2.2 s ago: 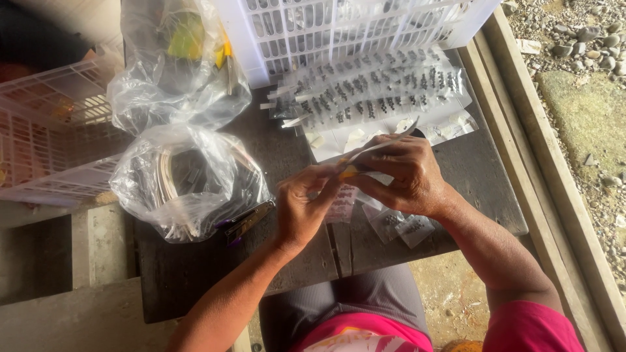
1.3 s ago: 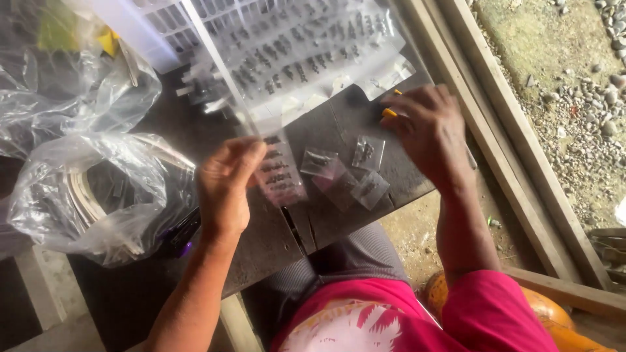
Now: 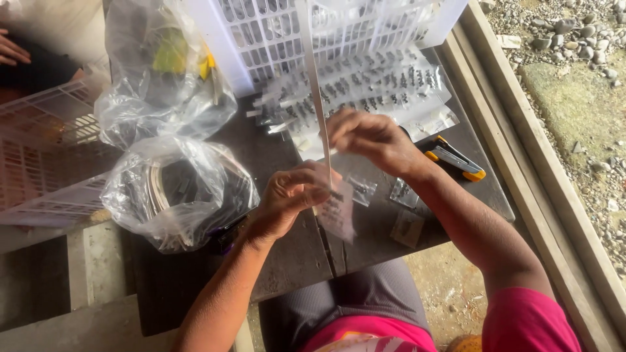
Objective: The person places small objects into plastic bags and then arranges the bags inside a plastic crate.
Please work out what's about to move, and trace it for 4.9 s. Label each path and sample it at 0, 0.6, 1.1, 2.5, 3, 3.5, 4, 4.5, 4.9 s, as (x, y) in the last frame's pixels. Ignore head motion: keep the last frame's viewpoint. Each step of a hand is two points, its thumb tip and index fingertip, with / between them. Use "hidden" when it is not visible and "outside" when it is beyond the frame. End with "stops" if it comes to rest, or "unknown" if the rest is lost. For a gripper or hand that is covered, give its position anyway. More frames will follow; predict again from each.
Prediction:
small clear packet of dark pieces: (323, 149) (345, 167) (347, 165) (334, 163) (331, 164) (333, 167) stops
left hand: (332, 195)/(329, 198) (330, 180)/(331, 175) (333, 186)/(333, 175) (329, 170)/(335, 177) (335, 170)/(330, 167) (335, 171)/(333, 168) (333, 172)/(331, 169) (329, 167)/(332, 169) (334, 169)/(332, 168)
right hand: (339, 145)/(334, 146) (346, 173)/(331, 154) (337, 162)/(337, 160) (330, 153)/(328, 154) (329, 153)/(327, 154) (328, 157)/(328, 156) (331, 152)/(330, 155) (325, 157)/(329, 158) (324, 159)/(328, 161)

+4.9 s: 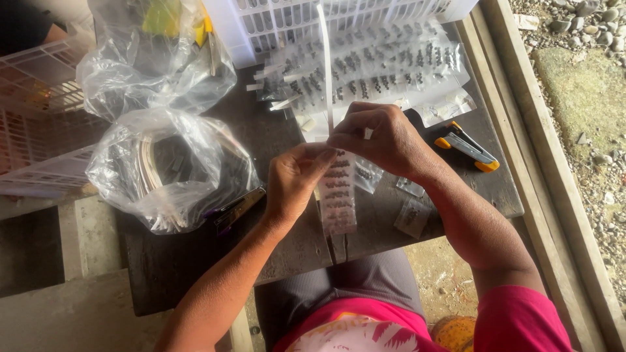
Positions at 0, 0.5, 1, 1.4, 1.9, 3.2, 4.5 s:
black and orange stapler: (467, 148) (467, 148) (467, 148) (479, 132) (384, 135) (363, 149) (352, 152)
right hand: (330, 141)/(334, 143) (330, 140)/(331, 141) (458, 117)/(466, 96) (455, 135)/(468, 123) (367, 157)/(356, 121) (346, 170)/(338, 136) (332, 166)/(341, 157)

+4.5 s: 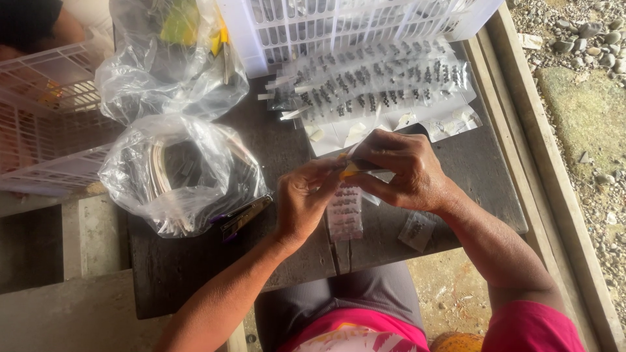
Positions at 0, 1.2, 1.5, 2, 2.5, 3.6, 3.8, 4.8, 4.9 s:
black and orange stapler: (364, 166) (488, 175) stops
white strip with stapled packets: (344, 194) (351, 182) (357, 186) (354, 189) (344, 194) stops
small clear packet of dark pieces: (422, 195) (422, 195) (428, 187) (393, 178) (349, 166) (358, 159) (352, 158) (348, 166) (348, 166)
left hand: (347, 171)/(345, 162) (350, 163)/(345, 156) (353, 168)/(350, 158) (354, 172)/(332, 134) (331, 157)/(345, 162) (344, 171)/(324, 133) (355, 178)/(348, 149) (348, 173)/(344, 166) (349, 174)/(346, 169)
right hand: (345, 179)/(353, 171) (427, 194)/(426, 192) (451, 199)/(433, 187) (429, 170)/(434, 178) (360, 161)/(351, 163) (369, 152)/(366, 157) (358, 147)/(357, 144) (347, 157)/(347, 156) (348, 159)/(348, 158)

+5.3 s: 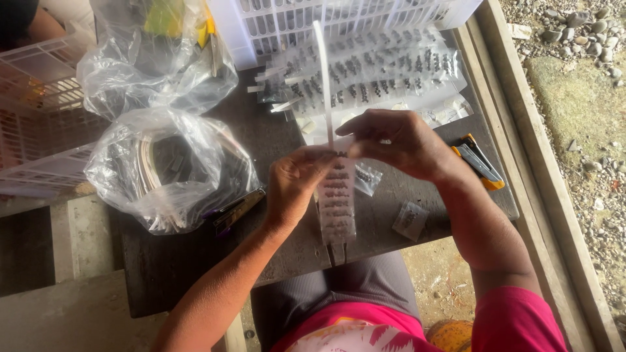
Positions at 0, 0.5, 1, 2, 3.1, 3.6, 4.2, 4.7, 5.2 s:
black and orange stapler: (477, 162) (477, 162) (475, 154) (418, 120) (360, 154) (360, 154) (356, 153) stops
right hand: (350, 151)/(340, 139) (351, 174)/(336, 159) (445, 152)/(446, 134) (402, 155)/(400, 107) (339, 173)/(341, 155) (337, 174)/(341, 153) (332, 169)/(341, 155) stops

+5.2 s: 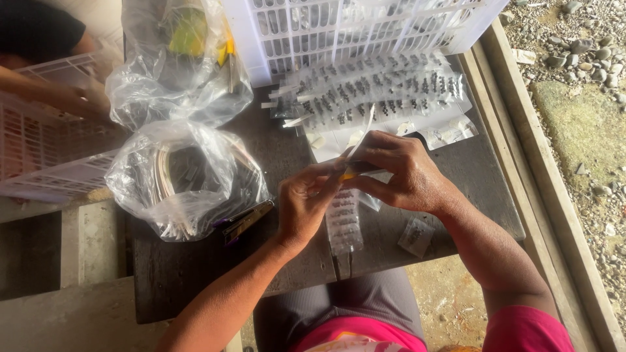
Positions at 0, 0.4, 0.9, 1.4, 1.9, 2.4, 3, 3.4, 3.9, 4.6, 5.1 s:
black and orange stapler: (364, 169) (364, 172) (390, 165) (469, 185) stops
small clear packet of dark pieces: (370, 200) (370, 200) (370, 200) (370, 200) (366, 170) (363, 141) (350, 163) (348, 164) (346, 167) (349, 171) (351, 170)
left hand: (344, 176)/(343, 167) (344, 176)/(345, 167) (348, 173)/(346, 168) (344, 168)/(341, 163) (343, 167)/(342, 165) (348, 169)/(343, 162) (353, 176)/(349, 165) (333, 165)/(345, 166) (331, 160)/(345, 164) (352, 176)/(351, 172) (351, 174)/(350, 168)
right hand: (342, 183)/(349, 172) (339, 186)/(351, 176) (370, 179)/(372, 149) (397, 190)/(400, 182) (385, 176)/(391, 185) (375, 138)/(369, 132) (355, 156)/(352, 125) (357, 157)/(350, 122) (352, 164)/(345, 124) (347, 158)/(346, 154) (346, 157)/(347, 158)

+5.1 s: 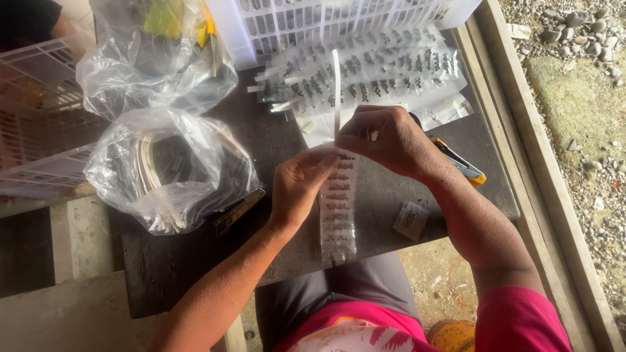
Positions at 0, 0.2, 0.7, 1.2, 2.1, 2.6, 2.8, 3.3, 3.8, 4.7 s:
black and orange stapler: (459, 162) (459, 162) (459, 162) (459, 162) (441, 111) (379, 141) (372, 146) (365, 155) (358, 156) (353, 157)
right hand: (338, 141)/(340, 141) (339, 142)/(341, 142) (339, 140)/(341, 141) (389, 104)/(383, 102) (408, 123)/(413, 80) (357, 161)/(350, 132) (356, 167)/(345, 137) (343, 173)/(333, 144) (336, 172)/(338, 156) (334, 169)/(341, 157)

